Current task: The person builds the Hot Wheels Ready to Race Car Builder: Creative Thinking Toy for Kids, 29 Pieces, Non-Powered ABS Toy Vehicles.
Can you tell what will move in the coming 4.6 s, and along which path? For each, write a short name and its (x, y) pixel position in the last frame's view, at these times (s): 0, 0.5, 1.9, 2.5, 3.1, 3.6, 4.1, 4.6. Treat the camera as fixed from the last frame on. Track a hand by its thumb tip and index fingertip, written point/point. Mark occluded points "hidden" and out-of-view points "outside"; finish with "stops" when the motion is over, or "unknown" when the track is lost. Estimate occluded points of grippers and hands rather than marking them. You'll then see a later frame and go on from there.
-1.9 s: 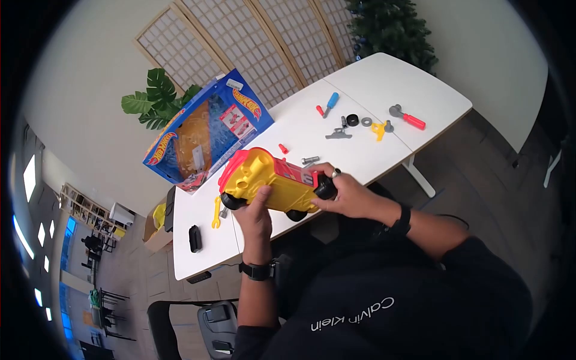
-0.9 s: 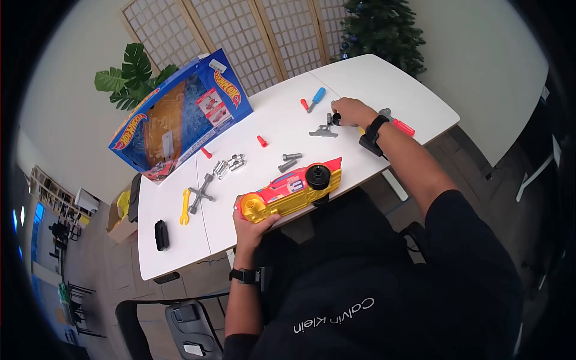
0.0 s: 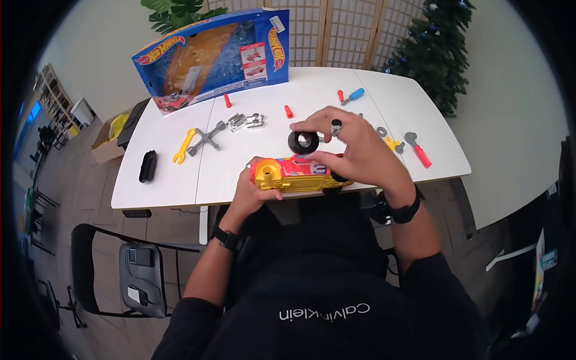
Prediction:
black toy wheel: (303, 141) (256, 173) (264, 169) (264, 168) (264, 168) (264, 166) (262, 166) (260, 171)
gray hub ring: (382, 131) (382, 131) (293, 135) (277, 151) (265, 164) stops
gray bolt: (360, 119) (360, 119) (360, 119) (360, 119) (360, 119) (361, 117) (295, 122) hidden
left hand: (286, 194)/(273, 163) (276, 191)/(273, 161) (266, 181)/(273, 161) (263, 183)/(269, 157) (266, 178)/(268, 156) (268, 178)/(270, 159) stops
right hand: (315, 154)/(298, 127) (271, 182)/(263, 159) (301, 145)/(288, 125) (270, 191)/(256, 164) (289, 181)/(273, 165) (357, 118)/(369, 115) (310, 119)/(301, 108) (263, 157)/(277, 148)

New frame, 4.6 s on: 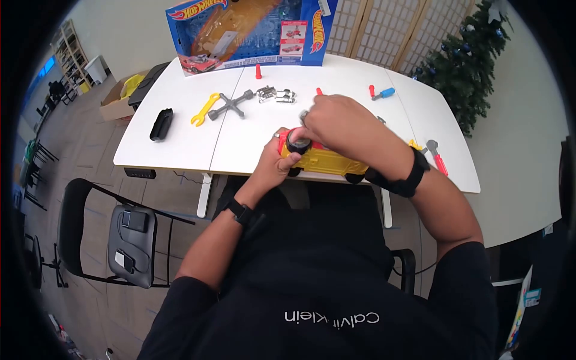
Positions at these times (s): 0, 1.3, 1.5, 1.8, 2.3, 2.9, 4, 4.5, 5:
red and yellow toy car: (326, 159) (326, 156) (324, 156) (323, 157) (322, 158) (314, 120) (297, 114) stops
black toy wheel: (298, 142) (300, 135) (300, 137) (299, 138) (278, 130) (256, 122) (322, 156) stops
left hand: (305, 153)/(299, 133) (292, 140)/(299, 130) (294, 140)/(297, 131) (295, 144)/(297, 133) (301, 145)/(299, 130) (247, 126)/(273, 115) (300, 150)/(294, 125) (295, 150)/(288, 126) (299, 150)/(295, 124)
right hand: (302, 129)/(317, 124) (302, 119)/(303, 115) (303, 124)/(307, 116) (304, 132)/(294, 127) (305, 136)/(300, 131) (380, 126)/(404, 114) (408, 130)/(408, 128) (401, 131)/(399, 130) (426, 137)/(432, 132)

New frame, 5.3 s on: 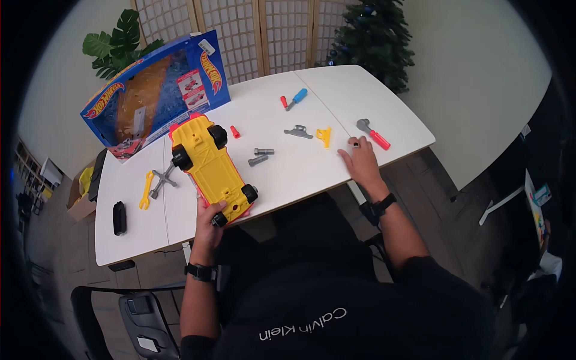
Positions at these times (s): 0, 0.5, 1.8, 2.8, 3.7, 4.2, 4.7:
red and yellow toy car: (211, 169) (212, 167) (213, 168) (202, 174) (201, 173) (198, 174) (196, 179)
black toy wheel: (249, 193) (250, 193) (249, 193) (244, 177) (239, 177) hidden hidden
yellow plastic bracket: (324, 136) (324, 136) hidden (225, 211) (223, 209) (221, 210) (218, 211)
short wide gray screw: (355, 148) (355, 148) (355, 148) (355, 148) (250, 178) (223, 194) (217, 197)
right hand: (342, 155)/(354, 144) (335, 132)/(333, 128) (323, 127)/(323, 122) (239, 193)/(253, 171) (261, 172)/(250, 169) (230, 187)/(227, 182) (229, 189)/(223, 185)

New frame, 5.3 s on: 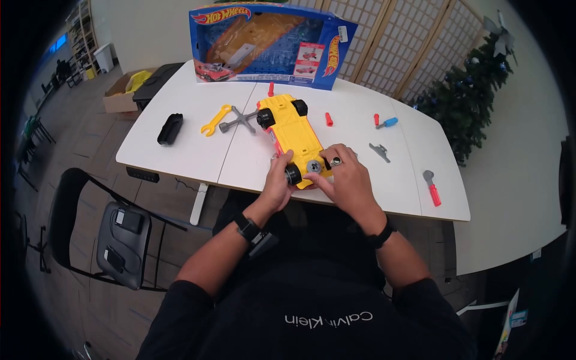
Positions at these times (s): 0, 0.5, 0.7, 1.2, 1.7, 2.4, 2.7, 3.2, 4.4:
red and yellow toy car: (292, 139) (293, 139) (296, 139) (291, 137) (295, 135) (305, 128) (319, 145) (309, 182) (323, 169)
black toy wheel: (326, 161) (326, 156) (327, 162) (327, 157) (331, 164) (344, 169) (355, 200) hidden hidden
yellow plastic bracket: (307, 181) (308, 179) (309, 182) (306, 182) (306, 190) (318, 190) hidden hidden hidden
short wide gray screw: (313, 167) (314, 167) (316, 171) (316, 169) (322, 177) (332, 182) (341, 207) hidden hidden
left hand: (291, 149)/(298, 149) (289, 148)/(295, 147) (291, 149)/(295, 148) (289, 149)/(292, 145) (291, 155)/(292, 146) (317, 169)/(298, 140) (327, 188)/(323, 160) (286, 178)/(288, 147) (304, 188)/(315, 147)
right hand: (318, 168)/(324, 159) (319, 177)/(316, 158) (329, 169)/(325, 149) (317, 176)/(324, 162) (327, 185)/(318, 166) (395, 147)/(397, 151) (388, 159)/(392, 165) (381, 167)/(388, 159) (343, 198)/(350, 154)

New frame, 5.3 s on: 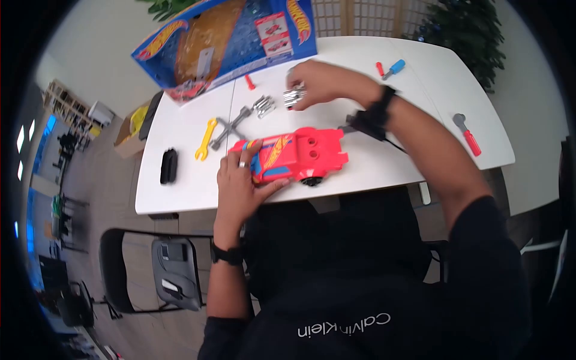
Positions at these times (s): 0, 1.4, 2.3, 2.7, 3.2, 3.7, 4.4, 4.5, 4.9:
chrome toy engine block: (294, 96) (314, 147) (309, 150) (308, 150) (310, 150) stops
gray bolt: hidden (325, 104) (310, 139) stops
left hand: (285, 181)/(256, 141) (314, 166)/(310, 153) (307, 168)/(301, 153) stops
right hand: (298, 105)/(293, 88) (330, 97)/(327, 89) (332, 122)/(336, 110) (367, 140)/(365, 131) (315, 135)/(304, 129) (317, 133)/(322, 123) (326, 131)/(318, 128) (325, 134)/(317, 132) (314, 136)/(312, 133)

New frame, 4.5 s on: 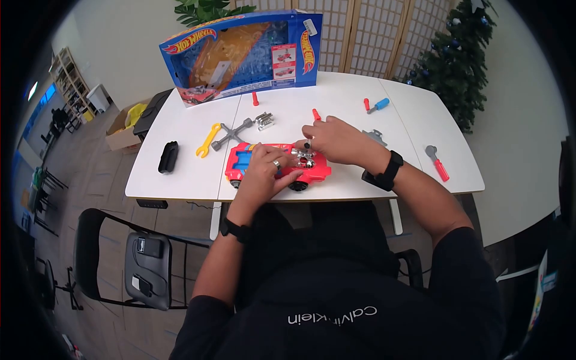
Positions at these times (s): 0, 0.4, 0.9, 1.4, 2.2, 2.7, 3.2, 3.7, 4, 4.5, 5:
red and yellow toy car: (283, 165) (283, 165) (283, 166) (288, 167) (287, 168) (290, 167) (290, 167) (296, 164) (326, 155) (333, 154) (339, 152)
black toy wheel: (236, 184) (237, 184) (236, 183) (242, 183) (242, 184) (243, 183) (244, 182) (258, 178) (273, 174) (298, 166) (304, 166)
chrome toy engine block: (303, 158) (304, 159) (304, 157) (309, 160) (310, 159) (310, 160) (310, 161) (319, 158) (353, 152) (361, 152) (362, 150)
chrome toy exhaust piece: (264, 121) (264, 121) (264, 121) (264, 121) (264, 121) (264, 121) (264, 121) (264, 121) (264, 121) (266, 118) (307, 135)
gray bolt: hidden hidden (349, 165) (314, 159) (311, 161) (315, 166) hidden hidden hidden hidden hidden
left hand: (297, 172)/(295, 159) (300, 173)/(297, 159) (299, 172)/(296, 160) (305, 176)/(299, 163) (305, 176)/(300, 162) (308, 177)/(296, 160) (307, 177)/(292, 163) (319, 175)/(309, 158) (334, 166)/(325, 144) (269, 125)/(269, 105) (306, 148)/(315, 124)
right hand: (316, 146)/(309, 145) (307, 147)/(305, 145) (357, 173)/(346, 165) (323, 157)/(314, 151) (317, 160)/(315, 151) (316, 167)/(317, 156) (320, 161)/(313, 155) (332, 164)/(328, 154) (357, 155)/(360, 142) (355, 177)/(371, 138) (361, 174)/(372, 140)

